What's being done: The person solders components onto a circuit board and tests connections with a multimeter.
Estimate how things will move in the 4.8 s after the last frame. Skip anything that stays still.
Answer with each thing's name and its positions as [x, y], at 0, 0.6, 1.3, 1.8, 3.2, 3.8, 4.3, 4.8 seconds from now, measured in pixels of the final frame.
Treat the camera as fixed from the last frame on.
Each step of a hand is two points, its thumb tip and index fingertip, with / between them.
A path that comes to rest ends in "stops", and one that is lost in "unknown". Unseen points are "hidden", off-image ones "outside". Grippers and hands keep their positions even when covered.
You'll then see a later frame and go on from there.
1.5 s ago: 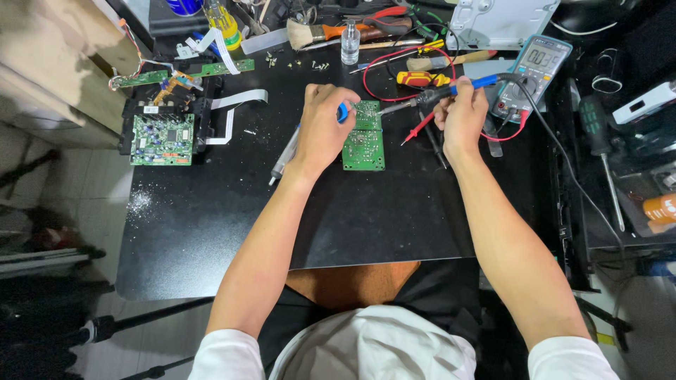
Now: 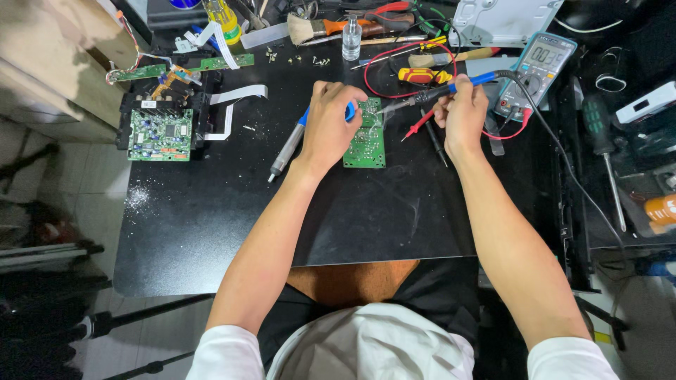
blue-handled soldering iron: [446, 89] [446, 91] [453, 88] [459, 74] [475, 36] [464, 46] stops
blue solder wire spool: [350, 111] [344, 107] [297, 86] [289, 102] [282, 108] stops
green and brown circuit board: [364, 133] [364, 133] [364, 133] [364, 133] [392, 92] [405, 94] stops
left hand: [357, 111]/[363, 99] [356, 105]/[357, 93] [321, 80]/[313, 75] [294, 113]/[295, 86] [377, 134]/[385, 83] [392, 136]/[397, 94] stops
right hand: [463, 76]/[455, 86] [464, 79]/[456, 84] [467, 83]/[459, 81] [478, 73]/[469, 72] [482, 50]/[486, 26] [467, 62]/[471, 37] stops

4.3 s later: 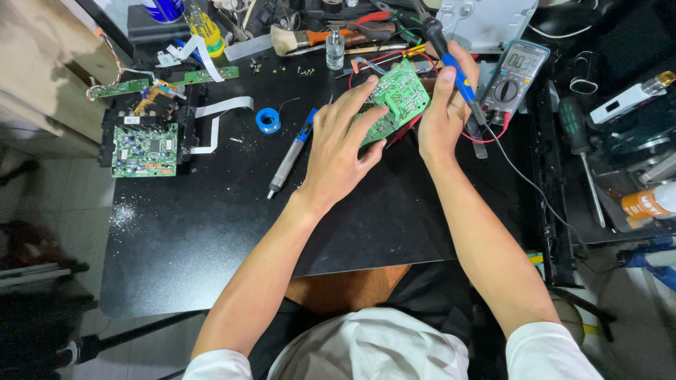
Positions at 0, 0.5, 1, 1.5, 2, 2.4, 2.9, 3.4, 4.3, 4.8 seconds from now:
blue-handled soldering iron: [446, 55] [446, 55] [442, 50] [443, 47] [439, 47] [436, 49] [428, 52] [424, 65] [428, 50] [435, 51]
green and brown circuit board: [391, 103] [389, 102] [353, 92] [368, 110] [361, 161] [357, 165] stops
left hand: [380, 145]/[383, 110] [381, 143]/[382, 107] [326, 94]/[356, 81] [351, 114]/[362, 96] [360, 190]/[370, 153] [433, 336]/[436, 285] [418, 311]/[420, 283] [411, 303]/[414, 280] [401, 294]/[407, 281] [385, 296]/[393, 291]
right hand: [449, 71]/[452, 46] [449, 72]/[454, 48] [447, 70]/[453, 45] [436, 75]/[447, 46] [432, 77]/[441, 47] [430, 76]/[439, 48] [423, 79]/[431, 51] [421, 84]/[428, 54] [425, 73]/[432, 46] [429, 78]/[437, 50]

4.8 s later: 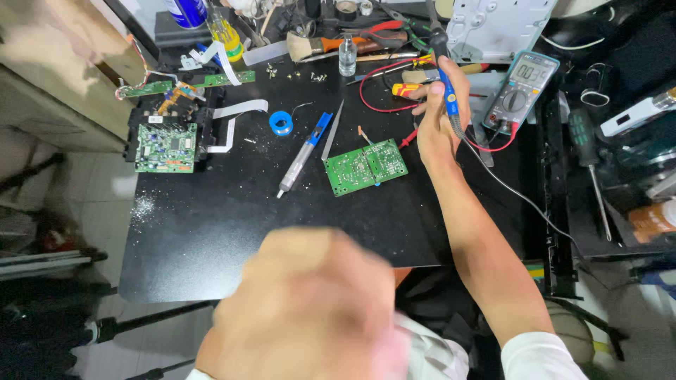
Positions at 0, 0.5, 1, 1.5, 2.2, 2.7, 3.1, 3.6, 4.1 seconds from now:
blue-handled soldering iron: [441, 62] [442, 63] [432, 70] [425, 72] [414, 72] stops
green and brown circuit board: [365, 167] [369, 162] [338, 124] [334, 116] [356, 123] [358, 120] [362, 121] [355, 120] [357, 128]
left hand: [380, 276]/[386, 269] [369, 187]/[378, 133] [323, 118]/[346, 105] [306, 104]/[347, 105] [335, 121]/[356, 113] [365, 152]/[350, 102] [367, 156]/[359, 106] [364, 150]/[355, 108] [340, 123]/[359, 106]
right hand: [434, 87]/[443, 61] [434, 83]/[443, 59] [429, 92]/[437, 66] [411, 99]/[432, 75] [387, 114]/[422, 72] stops

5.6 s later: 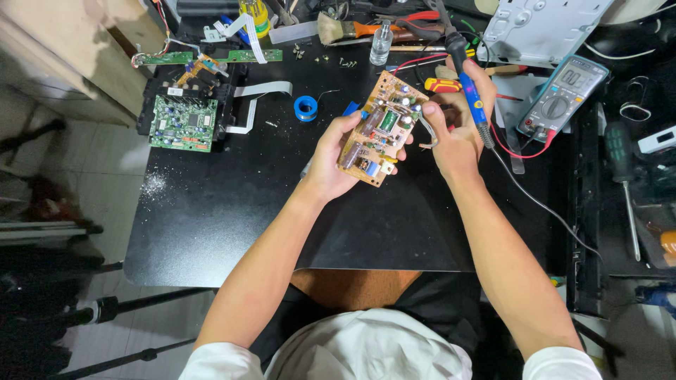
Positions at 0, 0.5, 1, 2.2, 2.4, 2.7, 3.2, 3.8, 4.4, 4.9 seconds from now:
blue-handled soldering iron: [462, 70] [461, 69] [469, 74] [481, 97] [481, 98] [480, 101] [478, 104] stops
blue solder wire spool: [305, 108] [305, 108] [305, 108] [316, 109] [317, 112] [310, 114] [353, 130] [364, 138] [370, 142] [373, 142]
green and brown circuit board: [382, 129] [387, 128] [394, 128] [394, 152] stops
left hand: [356, 112]/[400, 112] [368, 120]/[399, 105] [396, 152]/[401, 113] [330, 116]/[332, 96] [324, 125]/[321, 100] [315, 120]/[315, 97] [361, 134]/[362, 125] [378, 138]/[368, 134] [379, 139]/[373, 135] [382, 139]/[374, 135]
right hand: [425, 103]/[433, 94] [426, 107]/[434, 99] [459, 89]/[477, 68] [500, 82]/[484, 93] [496, 83]/[483, 93] [492, 87]/[478, 96] [489, 90]/[475, 100] [486, 92]/[470, 101] stops

